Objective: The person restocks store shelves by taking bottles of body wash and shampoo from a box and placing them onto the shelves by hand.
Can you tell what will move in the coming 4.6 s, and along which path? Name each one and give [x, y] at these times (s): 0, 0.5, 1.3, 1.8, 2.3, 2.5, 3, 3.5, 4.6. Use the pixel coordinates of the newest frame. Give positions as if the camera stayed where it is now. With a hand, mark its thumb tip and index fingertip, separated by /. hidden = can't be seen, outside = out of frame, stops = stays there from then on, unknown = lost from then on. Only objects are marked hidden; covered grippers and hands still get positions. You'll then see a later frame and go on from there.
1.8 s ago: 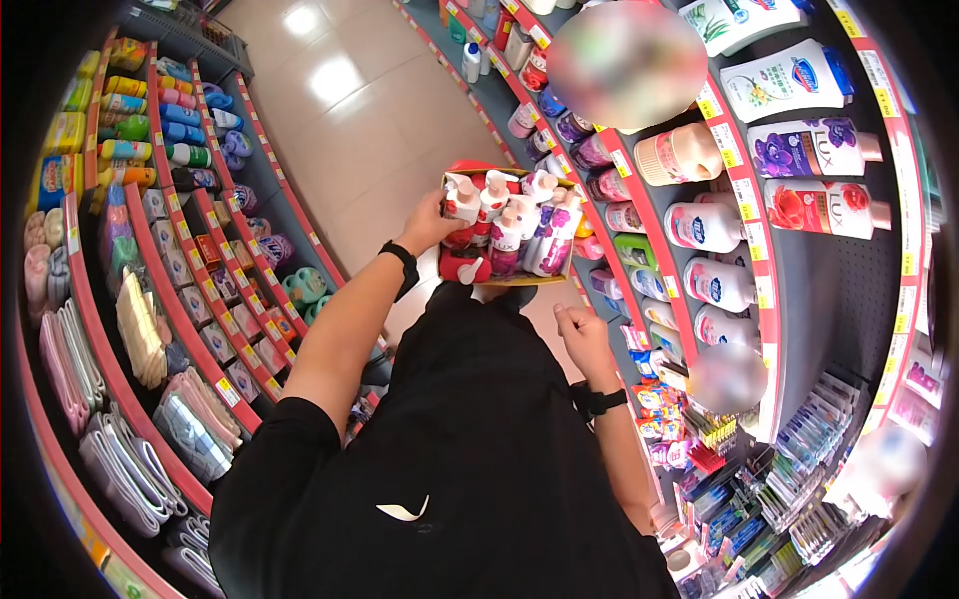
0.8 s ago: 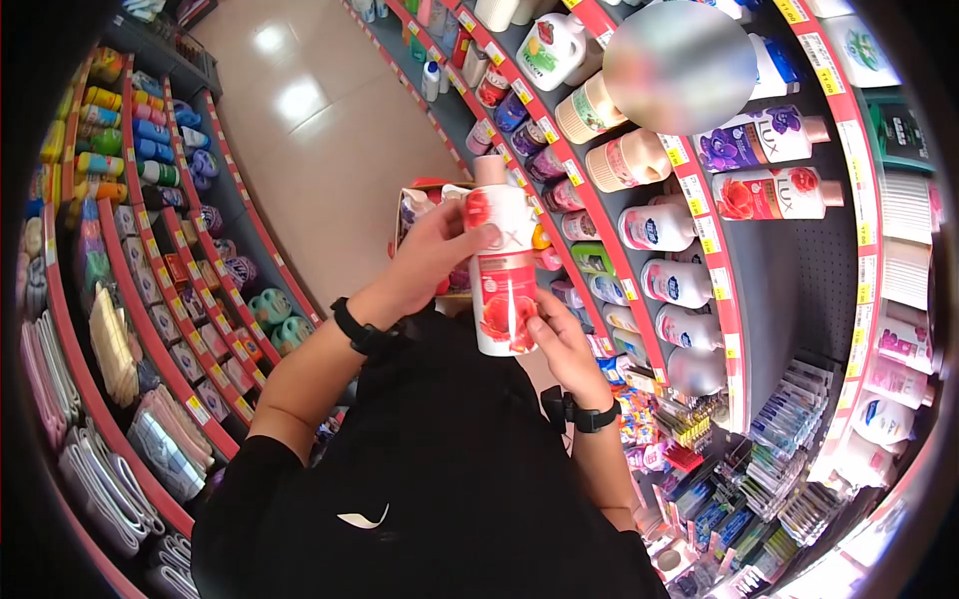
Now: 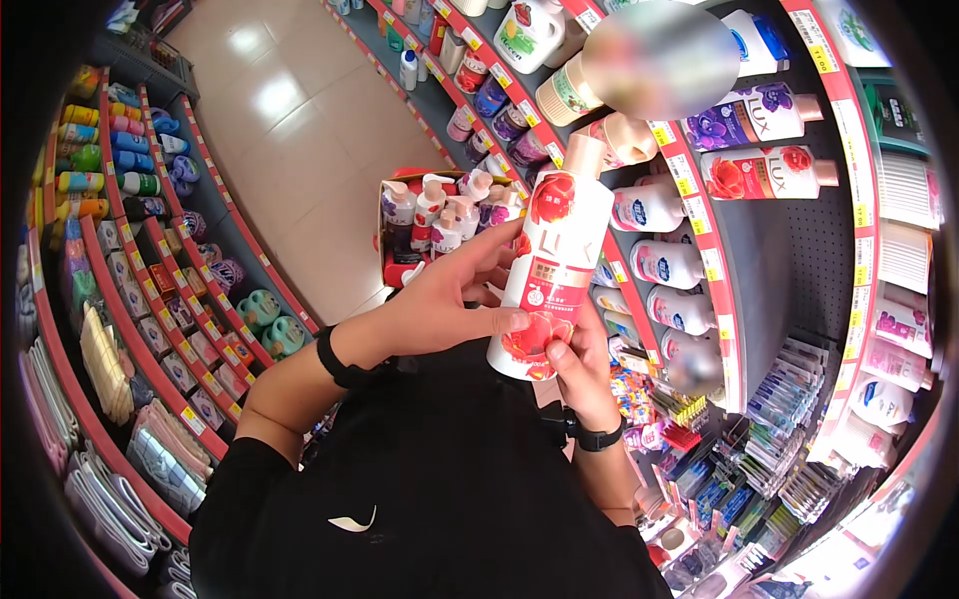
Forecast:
white and red LUX body wash bottle: [551, 262] [551, 264] [721, 271] [768, 221] [775, 192] [775, 198] [781, 191] [772, 180] [765, 177]
white and red LUX body wash bottle: [764, 174] [764, 174] [764, 174] [772, 169] [769, 160] [771, 158] [780, 155] stops
left hand: [527, 320]/[527, 221] [525, 325]/[525, 223] [691, 243]/[705, 215] [715, 179]/[723, 151] [720, 180]/[727, 157] [727, 187]/[728, 155] [737, 195]/[741, 145] stops
right hand: [550, 344]/[549, 279] [540, 344]/[549, 279] [676, 280]/[693, 255] [735, 232]/[747, 215] [740, 213]/[756, 193] [745, 211]/[757, 193] [751, 198]/[763, 186] [741, 191]/[771, 183] [739, 209]/[764, 180]

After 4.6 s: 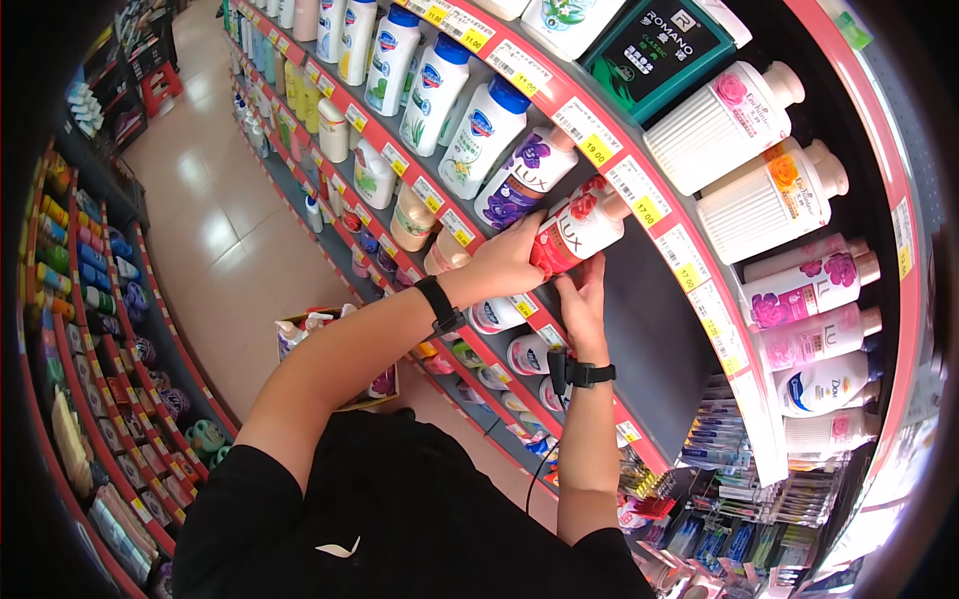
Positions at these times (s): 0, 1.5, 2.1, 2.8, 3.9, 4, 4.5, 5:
left hand: [543, 268]/[546, 213] [520, 244]/[513, 205] [569, 180]/[556, 128] [568, 180]/[563, 141] [563, 183]/[561, 139] [561, 199]/[563, 147] [544, 280]/[526, 221] [548, 283]/[525, 226]
right hand: [558, 275]/[585, 236] [558, 267]/[587, 240] [556, 270]/[580, 241] [556, 272]/[579, 242] [557, 267]/[585, 241] [558, 268]/[585, 240] [576, 251]/[582, 231] [578, 247]/[588, 230]

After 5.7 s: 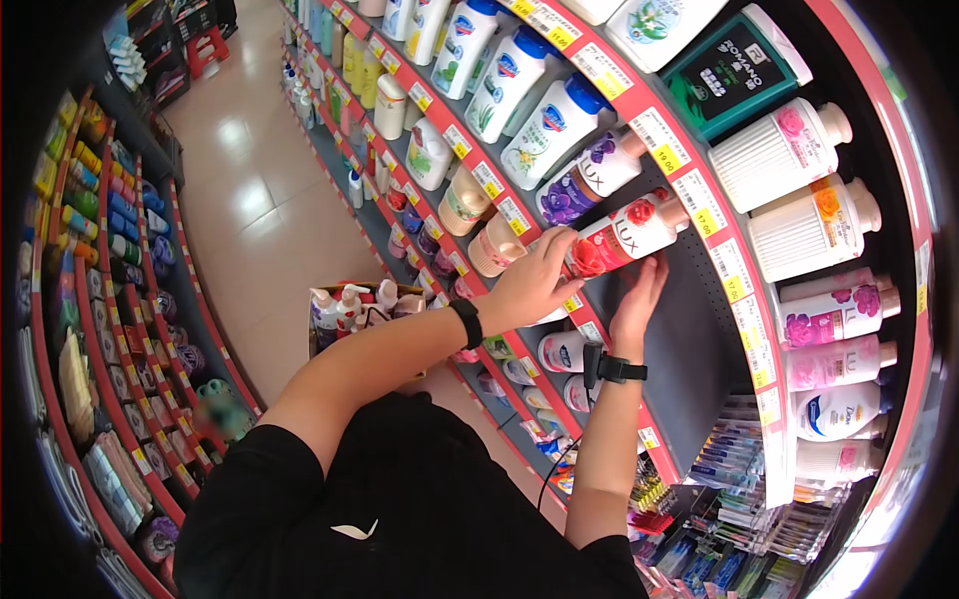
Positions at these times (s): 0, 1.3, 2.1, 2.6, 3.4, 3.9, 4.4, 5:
white and pink LUX body wash bottle: hidden [367, 331] [357, 349] [376, 351] [420, 361] [413, 362] [398, 360] [390, 351]
left hand: [582, 282]/[572, 234] [354, 343]/[364, 315] [364, 356]/[356, 341] [372, 284]/[370, 291] [391, 384]/[406, 359] [386, 386]/[400, 358] [373, 378]/[391, 358] [364, 368]/[382, 350]
right hand: [652, 259]/[656, 246] [430, 405]/[432, 400] [419, 411]/[423, 402] [386, 391]/[392, 359] [438, 382]/[415, 376] [428, 386]/[409, 376] [399, 383]/[390, 370] [380, 375]/[377, 362]

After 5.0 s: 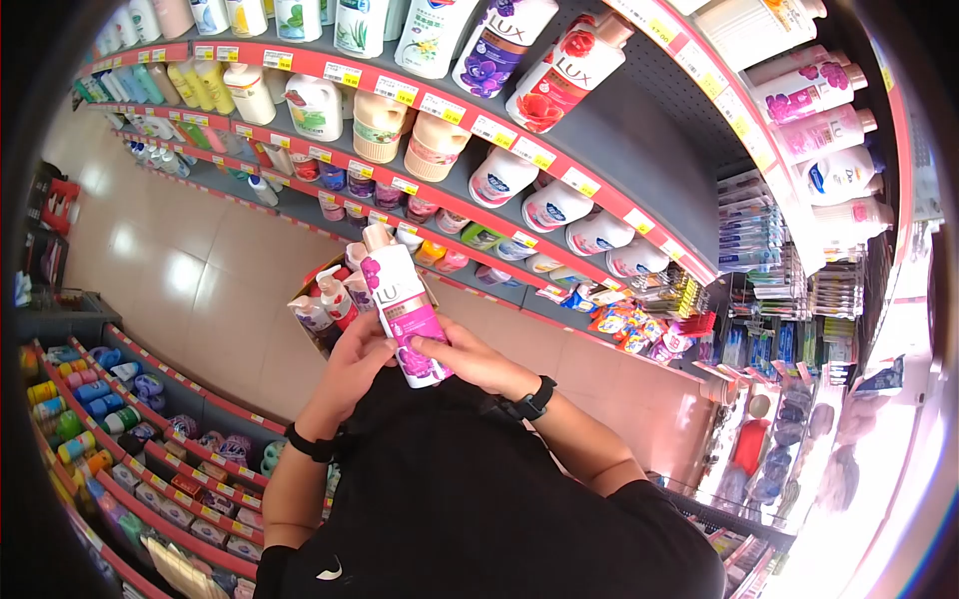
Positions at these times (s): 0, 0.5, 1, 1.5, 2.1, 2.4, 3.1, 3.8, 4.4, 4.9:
right hand: [414, 337]/[399, 327] [410, 346]/[398, 330] [416, 352]/[404, 334] [419, 353]/[406, 330] [426, 354]/[412, 335] [423, 355]/[410, 336] [416, 360]/[403, 340] [414, 359]/[400, 343] stops

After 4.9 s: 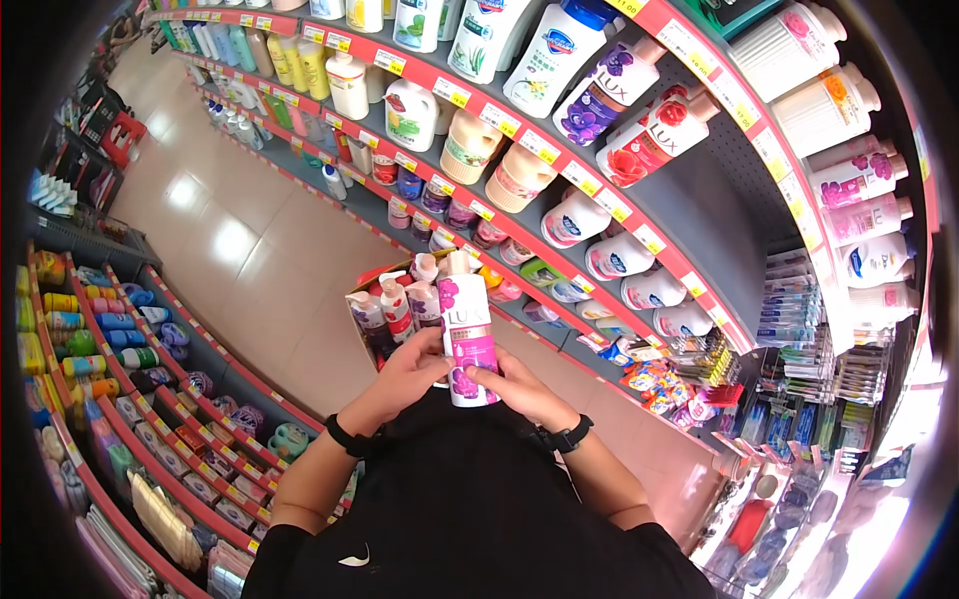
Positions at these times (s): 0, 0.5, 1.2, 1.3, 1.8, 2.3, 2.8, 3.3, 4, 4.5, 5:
right hand: [468, 369]/[459, 352] [467, 372]/[461, 348] [470, 374]/[463, 347] [473, 376]/[467, 343] [481, 385]/[473, 345] [481, 387]/[473, 345] [479, 385]/[472, 345] [475, 381]/[467, 342] stops

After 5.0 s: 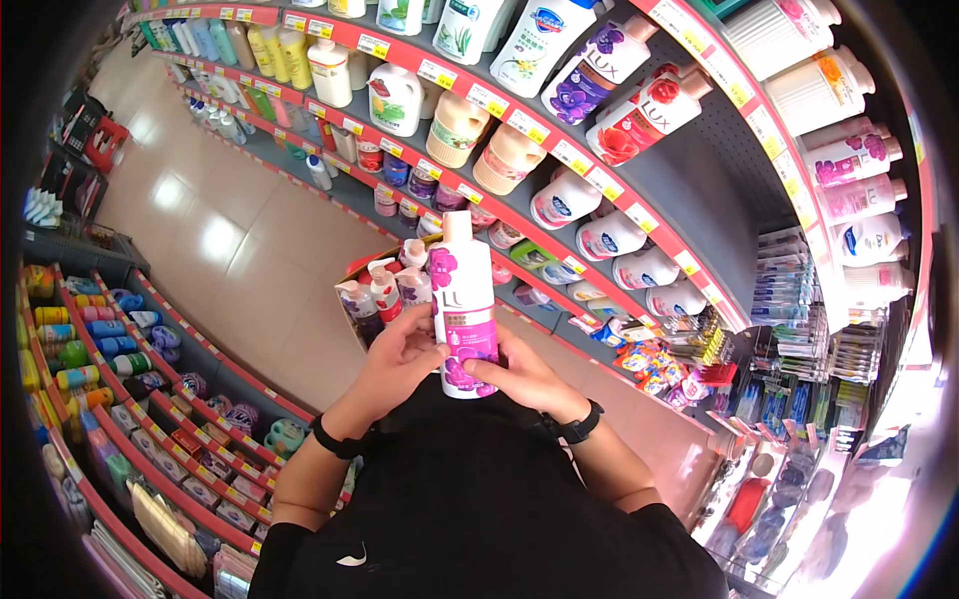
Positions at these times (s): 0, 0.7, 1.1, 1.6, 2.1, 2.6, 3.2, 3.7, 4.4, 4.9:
white and pink LUX body wash bottle: [465, 307] [467, 302] [512, 288] [623, 279] [707, 220] [684, 156] stops
left hand: [446, 351]/[446, 307] [448, 347]/[449, 305] [488, 335]/[490, 285] [586, 298]/[604, 253] [663, 244]/[690, 191] [618, 185]/[625, 147] [601, 194]/[630, 167] stops
right hand: [468, 366]/[456, 329] [468, 361]/[457, 323] [502, 346]/[499, 306] [581, 313]/[584, 282] [670, 224]/[685, 198] [660, 178]/[664, 160] [648, 181]/[657, 161] [645, 185]/[658, 160] stops

